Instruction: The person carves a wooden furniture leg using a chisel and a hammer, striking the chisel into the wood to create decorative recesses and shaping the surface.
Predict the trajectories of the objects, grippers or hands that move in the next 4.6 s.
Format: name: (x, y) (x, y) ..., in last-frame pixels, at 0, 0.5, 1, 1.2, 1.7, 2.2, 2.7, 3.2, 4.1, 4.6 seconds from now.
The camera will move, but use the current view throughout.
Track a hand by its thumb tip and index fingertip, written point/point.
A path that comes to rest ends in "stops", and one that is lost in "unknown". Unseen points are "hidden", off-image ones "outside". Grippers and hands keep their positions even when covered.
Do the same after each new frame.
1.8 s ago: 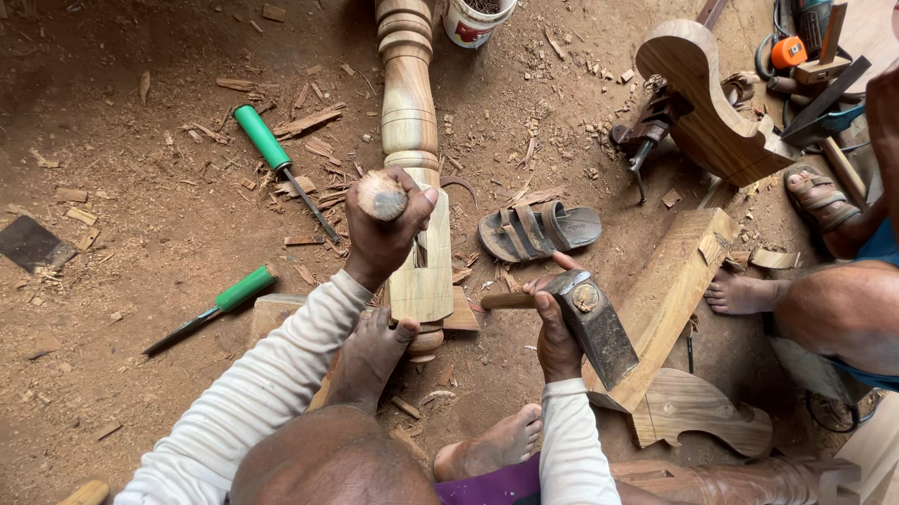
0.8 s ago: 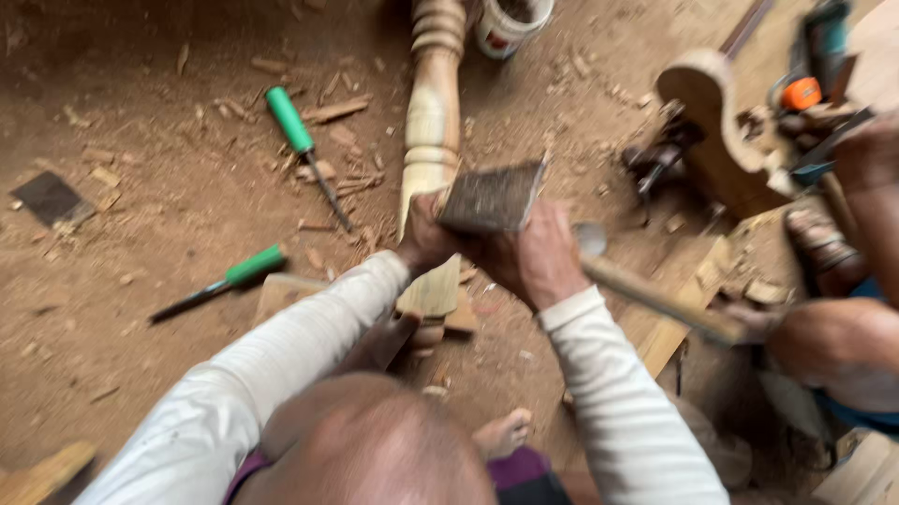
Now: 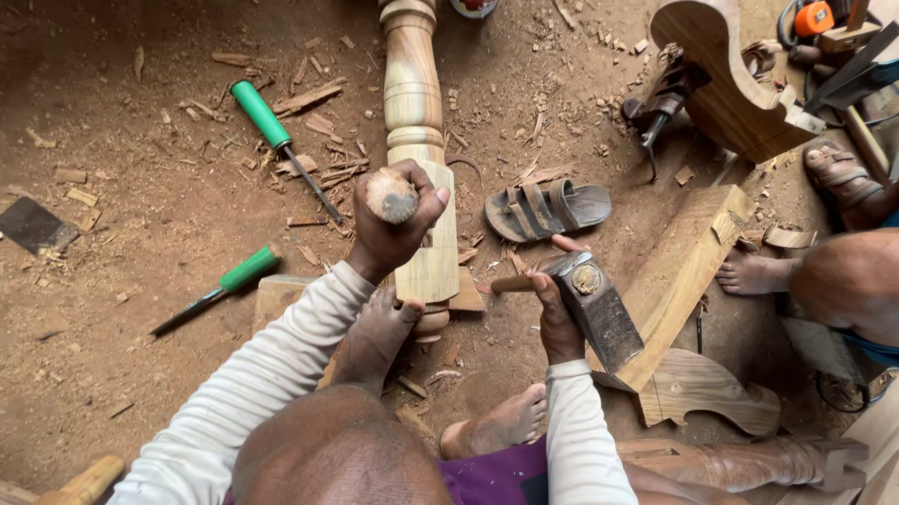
steel-headed hammer with wooden handle: (590, 306) (592, 296) (555, 209) (474, 234) (495, 221) (604, 311) (615, 245) (583, 176) (607, 300) (641, 316)
wide chisel with dark teal handle: (393, 202) (418, 204) hidden hidden hidden (401, 212) (429, 181) (422, 172) (411, 157) (404, 192)
left hand: (444, 192)/(427, 205) (458, 196)/(441, 206) (464, 213)/(455, 169) (456, 201)/(462, 185) (453, 211)/(451, 199) (453, 197)/(431, 208) (465, 179)/(452, 180) (463, 191)/(464, 196) (440, 147)/(427, 145) (449, 179)/(432, 191)
right hand: (532, 275)/(558, 241) (502, 268)/(555, 202) (480, 223)/(436, 154) (442, 239)/(446, 172) (423, 251)/(447, 182) (557, 276)/(578, 241) (478, 253)/(549, 138) (451, 229)/(480, 152) (559, 270)/(572, 244) (623, 289)/(623, 255)

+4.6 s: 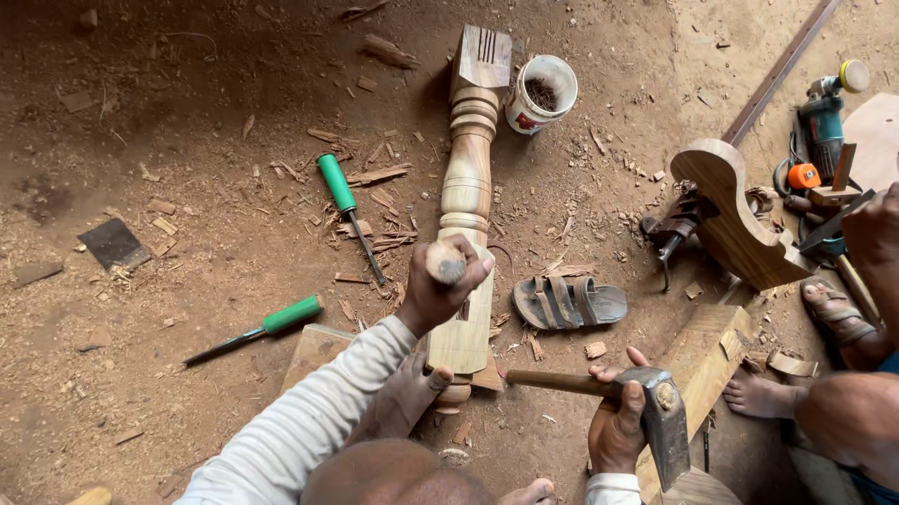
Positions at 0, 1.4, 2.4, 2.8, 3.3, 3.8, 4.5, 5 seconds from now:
steel-headed hammer with wooden handle: (653, 414) (561, 250) (562, 289) (609, 398) (651, 411) (639, 401) (627, 394) (638, 414)
wide chisel with dark teal handle: (448, 268) hidden hidden (461, 261) (327, 214) stops
chisel with bright green handle: (258, 330) (258, 330) (258, 330) (258, 330) (258, 330) (258, 330) (268, 321) (379, 229)
left hand: (489, 263)/(473, 271) (518, 241)/(510, 231) (509, 269)/(503, 258) (482, 259)/(470, 267) (285, 153)/(277, 169) (352, 193)/(318, 173) (294, 321)/(281, 301) (364, 234)/(349, 225)
right hand: (636, 383)/(636, 352) (490, 249)/(512, 204) (490, 308)/(518, 244) (566, 353)/(605, 318) (620, 370)/(626, 350) (605, 362)/(613, 337) (611, 382)/(612, 373) (608, 376)/(616, 350)

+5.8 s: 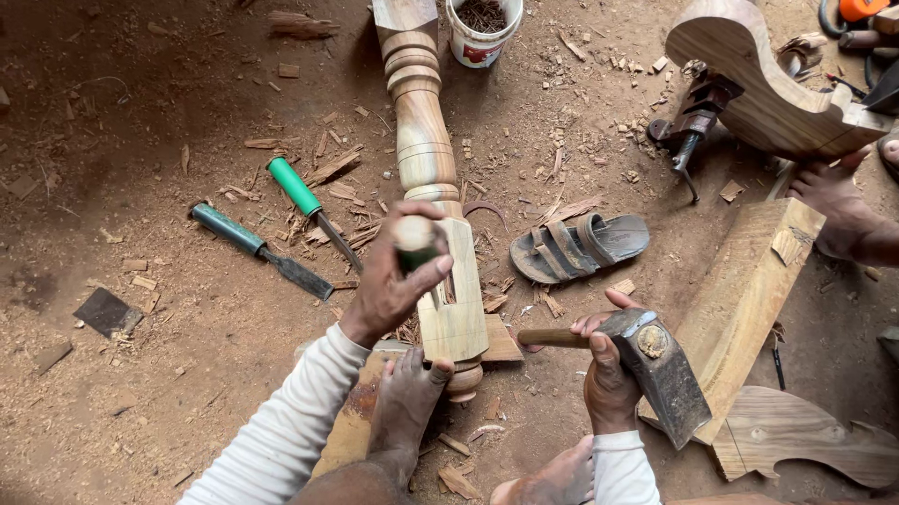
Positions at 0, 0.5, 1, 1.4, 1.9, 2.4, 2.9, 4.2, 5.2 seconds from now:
steel-headed hammer with wooden handle: (650, 365) (632, 365) (632, 366) (629, 365) (674, 316) (727, 339) (749, 409) (519, 298) (551, 334)
chisel with bright green handle: (419, 252) (427, 260) (418, 255) (415, 255) (438, 267) (443, 272) (447, 285) (441, 259) (422, 222)
left hand: (451, 257)/(437, 226) (473, 255)/(449, 259) (464, 250)/(442, 254) (464, 248)/(441, 253) (485, 261)/(463, 261) (482, 271)/(475, 252) (490, 281)/(477, 264) (492, 258)/(481, 252) (470, 209)/(462, 215)
right hand: (595, 333)/(613, 292) (572, 336)/(597, 293) (570, 339)/(595, 294) (564, 339)/(590, 292) (500, 334)/(571, 195) (427, 306)/(470, 211) (423, 352)/(436, 299) (428, 326)/(444, 267) (453, 345)/(484, 273)

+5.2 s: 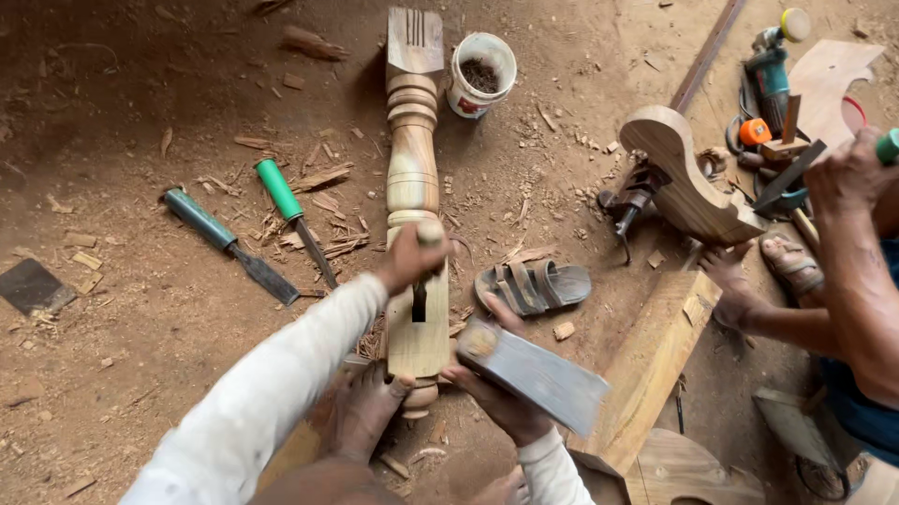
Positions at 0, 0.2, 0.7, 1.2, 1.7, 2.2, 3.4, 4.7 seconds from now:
steel-headed hammer with wooden handle: (528, 373) (572, 390) (612, 355) (587, 358) (534, 332) (536, 303) (602, 361) (604, 376)
chisel with bright green handle: (424, 261) (439, 252) (399, 248) (421, 264) hidden hidden (399, 225) (428, 214)
left hand: (459, 257)/(449, 262) (475, 253)/(460, 260) (450, 246)/(426, 256) (462, 261)/(442, 269) (503, 305)/(493, 274) (481, 301)/(476, 278) (451, 232)/(423, 237) (469, 216)/(452, 212)
right hand: (442, 373)/(478, 314) (506, 359)/(545, 314) (577, 338)/(593, 306) (545, 345)/(572, 307) (461, 315)/(500, 238) (459, 294)/(505, 233) (565, 344)/(587, 307) (570, 353)/(586, 320)

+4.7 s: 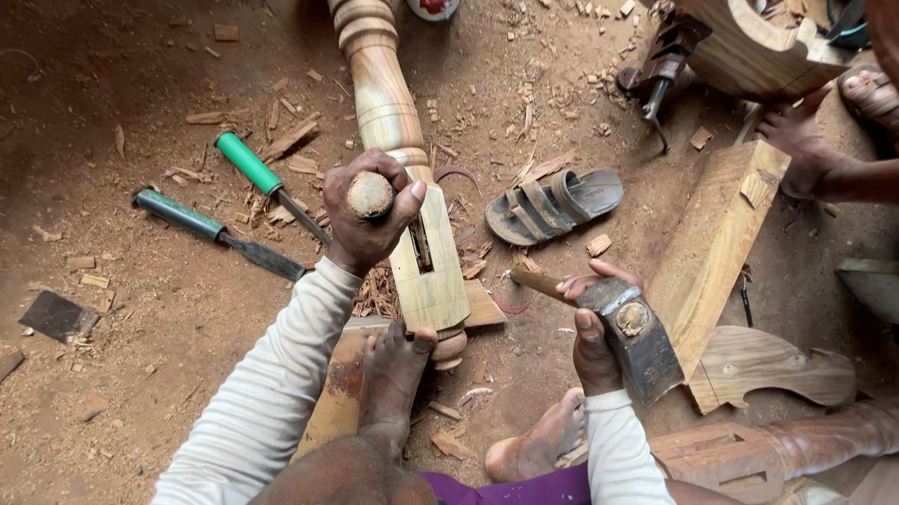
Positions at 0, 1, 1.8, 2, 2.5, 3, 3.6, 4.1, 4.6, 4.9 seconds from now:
steel-headed hammer with wooden handle: (627, 334) (558, 227) (489, 218) (637, 264) (580, 265) (563, 285) (647, 297) (633, 302) (637, 312) (621, 311)
chisel with bright green handle: (372, 198) hidden hidden hidden hidden (432, 286) (405, 176) (362, 168) (358, 168) (377, 187)
left hand: (422, 187)/(402, 186) (423, 198)/(428, 180) (425, 181)/(429, 159) (430, 176)/(430, 150) (426, 188)/(429, 162) (472, 303)/(449, 299) (421, 114)/(409, 128) (404, 140)/(384, 155) (404, 150)/(391, 159) (417, 170)/(404, 182)
right hand: (579, 318)/(598, 265) (408, 275)/(450, 120) (398, 255)/(429, 188) (410, 252)/(434, 187) (408, 232)/(425, 164) (491, 265)/(528, 209) (592, 265)/(619, 222) (575, 268)/(604, 225) (586, 281)/(607, 237) (566, 285)/(592, 237)

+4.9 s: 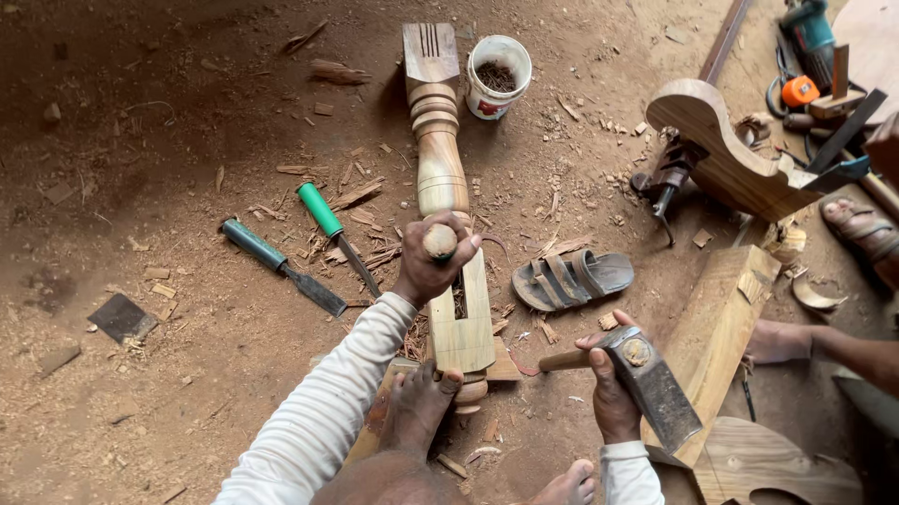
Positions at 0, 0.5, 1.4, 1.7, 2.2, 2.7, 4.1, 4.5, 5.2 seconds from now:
steel-headed hammer with wooden handle: (643, 382) (509, 294) (599, 356) (633, 367) (598, 360) (595, 363) (493, 242) (506, 205) (484, 220)
chisel with bright green handle: (441, 245) (453, 270) (472, 306) (430, 165) (439, 208) (440, 213) hidden hidden hidden
left hand: (475, 237)/(462, 245) (475, 261)/(471, 251) (495, 286)/(480, 288) (477, 161)/(459, 169) (483, 210)/(463, 213) (483, 215)/(463, 219) (436, 212)/(446, 201) (422, 228)/(422, 210) (454, 220)/(454, 203)
right hand: (593, 350)/(616, 313) (464, 280)/(482, 211) (531, 324)/(572, 270) (588, 331)/(599, 311) (547, 322)/(570, 290) (536, 322)/(564, 288) (462, 273)/(486, 239) (447, 264)/(470, 233) (458, 251)/(487, 231)

